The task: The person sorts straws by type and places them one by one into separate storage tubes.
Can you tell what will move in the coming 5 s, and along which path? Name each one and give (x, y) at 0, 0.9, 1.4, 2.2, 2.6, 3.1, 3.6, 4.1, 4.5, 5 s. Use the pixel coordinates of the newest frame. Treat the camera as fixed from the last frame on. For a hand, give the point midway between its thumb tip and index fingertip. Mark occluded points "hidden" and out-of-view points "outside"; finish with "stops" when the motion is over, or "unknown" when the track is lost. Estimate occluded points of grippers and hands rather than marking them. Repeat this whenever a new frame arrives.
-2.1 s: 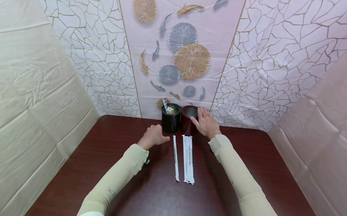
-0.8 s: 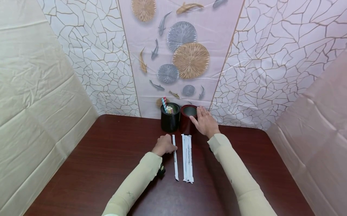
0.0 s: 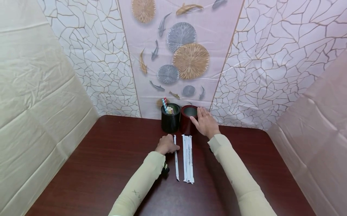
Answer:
white paper-wrapped straw: (177, 158) (174, 150) (173, 136) (181, 104) (184, 98) (186, 105) (188, 113) stops
left hand: (179, 148) (178, 138) (178, 126) (183, 98) (186, 94) (188, 99) (188, 105) (183, 112) (180, 124) (182, 137)

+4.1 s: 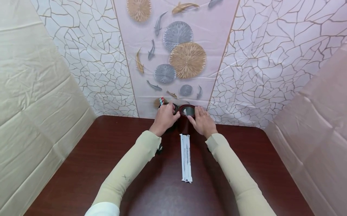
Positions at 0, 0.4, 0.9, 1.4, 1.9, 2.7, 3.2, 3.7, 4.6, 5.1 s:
white paper-wrapped straw: (182, 158) (182, 158) (182, 158) (182, 158) (181, 157) (180, 156) (178, 153) (177, 144) (175, 120) (177, 98)
left hand: (180, 111) (177, 123) (180, 137) (182, 147) (185, 145) (183, 144) (181, 144) (181, 134) (177, 111) (178, 91)

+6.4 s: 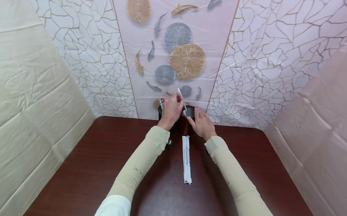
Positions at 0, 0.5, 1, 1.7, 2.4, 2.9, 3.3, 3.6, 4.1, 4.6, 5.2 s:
white paper-wrapped straw: (184, 159) (184, 159) (184, 159) (184, 159) (184, 159) (184, 159) (184, 159) (184, 159) (180, 159) (176, 159) (170, 151)
left hand: (185, 99) (182, 106) (182, 118) (184, 137) (184, 145) (186, 145) (188, 144) (188, 144) (185, 144) (179, 147) (173, 140)

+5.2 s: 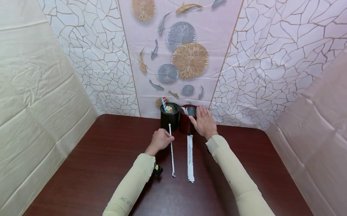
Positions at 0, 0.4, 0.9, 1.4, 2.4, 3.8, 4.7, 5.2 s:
white paper-wrapped straw: (172, 150) (171, 139) (170, 117) (172, 99) (180, 89) (182, 108) stops
left hand: (175, 138) (173, 127) (172, 108) (173, 91) (181, 83) (184, 106) (186, 136) (189, 144)

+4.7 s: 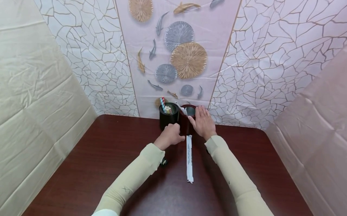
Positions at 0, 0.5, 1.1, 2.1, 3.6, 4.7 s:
white paper-wrapped straw: (188, 158) (188, 158) (188, 158) (184, 157) (178, 137) (177, 95)
left hand: (185, 137) (188, 144) (190, 145) (189, 145) (181, 127) (181, 87)

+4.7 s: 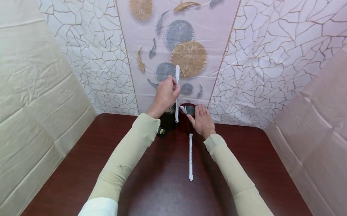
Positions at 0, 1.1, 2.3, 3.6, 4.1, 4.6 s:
white paper-wrapped straw: (177, 94) (184, 81) (183, 106) stops
left hand: (181, 85) (187, 78) (186, 95) (187, 146) (193, 145) (194, 146)

